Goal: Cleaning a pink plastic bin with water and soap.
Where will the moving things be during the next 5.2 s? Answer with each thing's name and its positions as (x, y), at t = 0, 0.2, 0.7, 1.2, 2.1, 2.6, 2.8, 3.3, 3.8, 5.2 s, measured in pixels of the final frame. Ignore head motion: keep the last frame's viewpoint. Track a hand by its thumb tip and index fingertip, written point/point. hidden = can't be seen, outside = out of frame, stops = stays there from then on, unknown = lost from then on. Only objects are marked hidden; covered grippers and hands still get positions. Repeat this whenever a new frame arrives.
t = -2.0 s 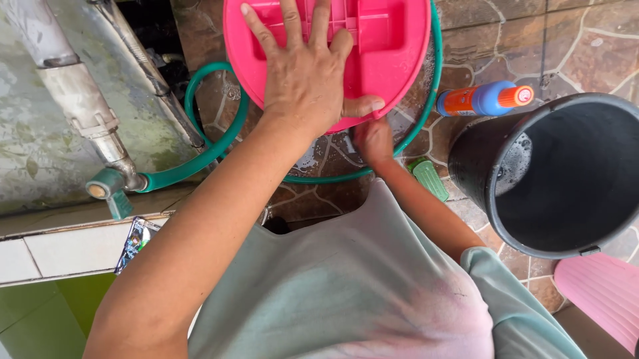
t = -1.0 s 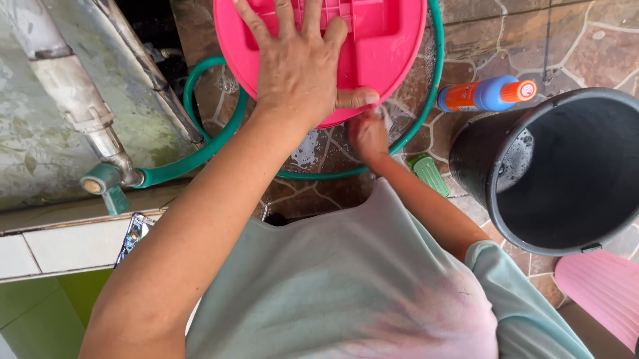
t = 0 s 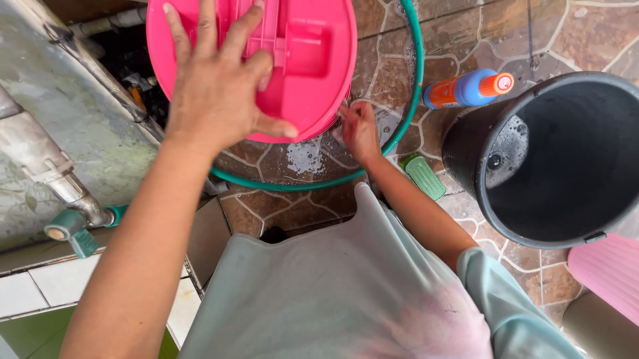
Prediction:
pink plastic bin: (253, 50) (254, 52) (249, 57) (251, 60) (257, 63) (265, 62) (261, 64) (262, 66) (266, 67) (270, 65)
small pale scrubbing cloth: (353, 115) (356, 115) (357, 115) (367, 133) (377, 124) (382, 112) (377, 118) (375, 127) (369, 132) (382, 118)
left hand: (302, 130)/(256, 74) (282, 58)/(238, 32) (283, 67)/(266, 6) (282, 64)/outside (291, 61)/(264, 4) (298, 67)/(277, 11) (300, 71)/(279, 1) (299, 73)/(280, 9) (306, 69)/(278, 7) (297, 78)/(287, 23)
right hand: (345, 115)/(342, 107) (338, 129)/(333, 115) (338, 133)/(329, 124) (369, 113)/(369, 107) (348, 125)/(340, 110) (355, 121)/(352, 113) (353, 122)/(348, 112) (345, 129)/(346, 116) (343, 135)/(339, 128) (359, 131)/(357, 128)

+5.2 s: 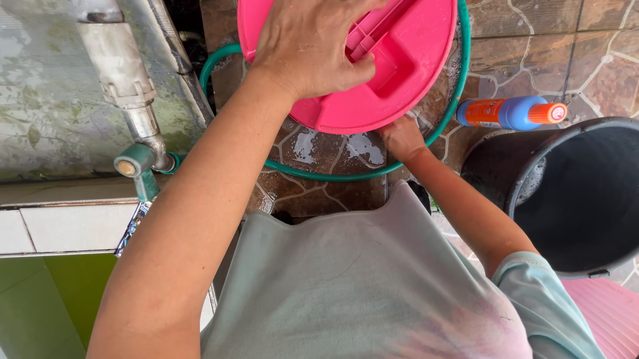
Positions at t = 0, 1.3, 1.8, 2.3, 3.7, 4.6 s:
pink plastic bin: (346, 38) (336, 54) stops
small pale scrubbing cloth: (408, 122) (381, 145) (364, 146) (363, 149) (379, 157) (400, 127)
left hand: (369, 58)/outside (353, 78)/(377, 23) (356, 78)/(379, 20) (354, 79)/(387, 4) (355, 80)/(364, 49) (351, 79)/(365, 49)
right hand: (383, 130)/(381, 126) (346, 147)/(348, 143) (345, 143)/(351, 140) (346, 147)/(344, 141) (370, 140)/(363, 124) (370, 134)/(372, 135)

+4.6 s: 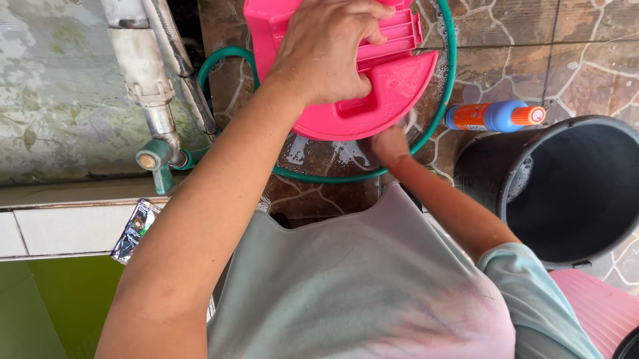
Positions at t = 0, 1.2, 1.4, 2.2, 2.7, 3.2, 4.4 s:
left hand: (357, 74)/(371, 46) (362, 76)/(375, 43) (362, 75)/(375, 39) (363, 72)/(375, 41) (366, 75)/(378, 41) (366, 74)/(379, 35) (366, 80)/(380, 41)
right hand: (369, 134)/(370, 135) (366, 110)/(371, 99) (377, 107)/(382, 100) (365, 118)/(372, 117) (382, 112)/(384, 106) (376, 114)/(379, 109) (378, 110)/(383, 93)

